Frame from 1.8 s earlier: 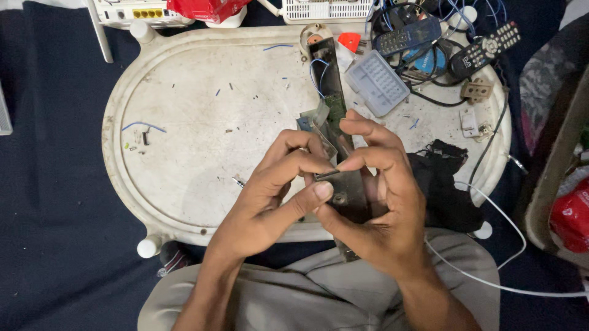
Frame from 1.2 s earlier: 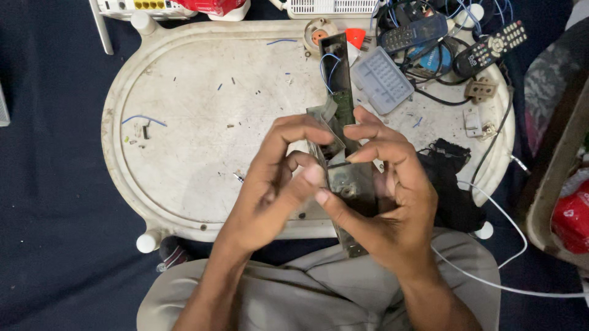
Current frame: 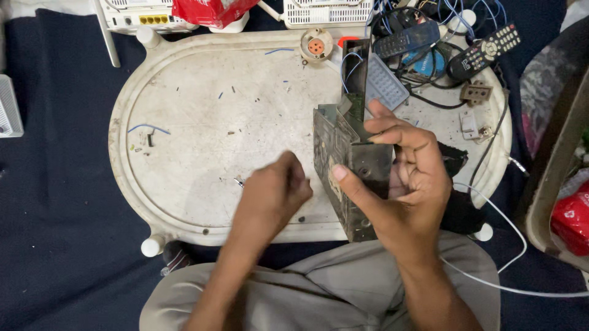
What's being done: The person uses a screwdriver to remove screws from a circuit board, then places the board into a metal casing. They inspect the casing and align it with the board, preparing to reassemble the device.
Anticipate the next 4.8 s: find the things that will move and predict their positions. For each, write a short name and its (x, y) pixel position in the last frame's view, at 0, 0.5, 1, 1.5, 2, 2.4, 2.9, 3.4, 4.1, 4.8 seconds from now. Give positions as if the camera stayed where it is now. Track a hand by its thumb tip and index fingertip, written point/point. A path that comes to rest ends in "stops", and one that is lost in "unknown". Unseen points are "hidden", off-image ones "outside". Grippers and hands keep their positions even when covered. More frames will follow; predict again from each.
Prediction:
grey metal casing: (354, 175) (354, 173) (351, 168) (350, 164) (351, 162) (350, 163) (350, 162) (346, 162) (347, 158) (346, 154)
long black panel with green circuit board: (354, 88) (345, 86) (345, 83) (349, 82) (353, 82) (350, 83) (341, 86) (338, 87) (347, 85) (350, 86)
left hand: (306, 185)/(296, 178) (334, 176)/(327, 161) (341, 184)/(337, 162) (293, 165)/(286, 161) (321, 199)/(315, 196) (336, 213)/(338, 209) (335, 213)/(335, 210) (336, 209)/(337, 208) (338, 208)/(335, 200) (321, 192)/(322, 192)
right hand: (340, 172)/(377, 143) (333, 172)/(368, 144) (326, 175)/(361, 145) (336, 162)/(374, 134) (336, 161)/(372, 126) (333, 158)/(370, 123) (351, 169)/(369, 119) (362, 177)/(367, 118) (363, 168)/(370, 111) (358, 157)/(371, 108)

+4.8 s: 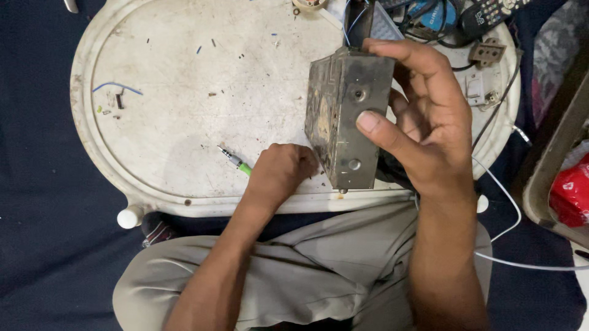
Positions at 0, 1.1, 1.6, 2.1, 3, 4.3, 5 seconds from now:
grey metal casing: (350, 118) (358, 104) (356, 80) (323, 72) (301, 70) (311, 63) (344, 80)
long black panel with green circuit board: (359, 28) (357, 18) (363, 47) (367, 71) (367, 71) (367, 71) (377, 26)
black cloth: (394, 167) (394, 167) (394, 167) (416, 154) (510, 103) (511, 123) (511, 123)
left hand: (314, 161)/(315, 161) (351, 172)/(311, 95) (348, 151)/(310, 92) (338, 132)/(313, 110) (326, 126)/(307, 117) (329, 130)/(296, 113) (342, 147)/(302, 91)
right hand: (363, 121)/(385, 59) (369, 106)/(390, 40) (401, 73)/(398, 21) (400, 175)/(402, 139) (438, 137)/(450, 118) (367, 145)/(368, 139) (415, 124)/(419, 107)

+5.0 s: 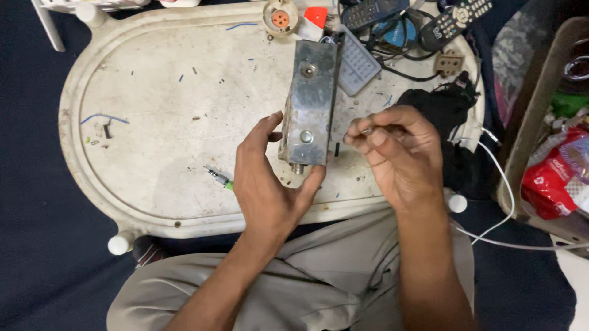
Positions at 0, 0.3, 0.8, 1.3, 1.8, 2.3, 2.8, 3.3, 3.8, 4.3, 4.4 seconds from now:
grey metal casing: (310, 103) (310, 105) (308, 137) (304, 146) (309, 158) (333, 173) (333, 176) (331, 177) (327, 181) stops
long black panel with green circuit board: (335, 55) (332, 43) (293, 62) (265, 75) (262, 71) (261, 76) (268, 75) (271, 75) (263, 78) stops
small screw: (366, 131) (336, 131) (344, 129) (326, 145) (326, 144) (335, 146) (333, 160) (338, 161) hidden hidden hidden
left hand: (317, 163)/(273, 116) (326, 165)/(285, 129) (352, 203)/(316, 177) (335, 199)/(308, 171) (276, 137)/(273, 104) (301, 158)/(297, 123) (301, 156)/(302, 132) (307, 159)/(302, 135) (305, 158)/(298, 141) stops
right hand: (379, 137)/(380, 122) (341, 142)/(352, 120) (348, 135)/(362, 131) (333, 147)/(344, 142) (329, 148)/(342, 142) (346, 155)/(358, 143) (345, 166)/(351, 154) (349, 171)/(357, 148) (343, 166)/(349, 158) (340, 173)/(340, 157) (345, 177)/(345, 160)

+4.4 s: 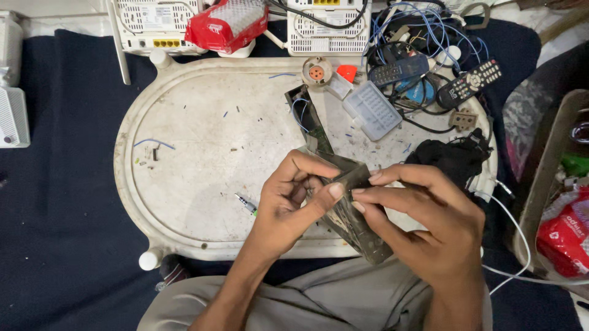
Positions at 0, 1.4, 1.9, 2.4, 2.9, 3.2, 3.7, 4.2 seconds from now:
left hand: (335, 190)/(330, 175) (324, 180)/(320, 168) (326, 182)/(322, 170) (324, 181)/(319, 169) (327, 183)/(321, 172) stops
right hand: (366, 202)/(368, 186) (351, 196)/(357, 181) (351, 200)/(357, 184) (348, 203)/(355, 185) (350, 200)/(358, 184) (346, 195)/(357, 183) (346, 207)/(350, 185) (345, 200)/(355, 185)

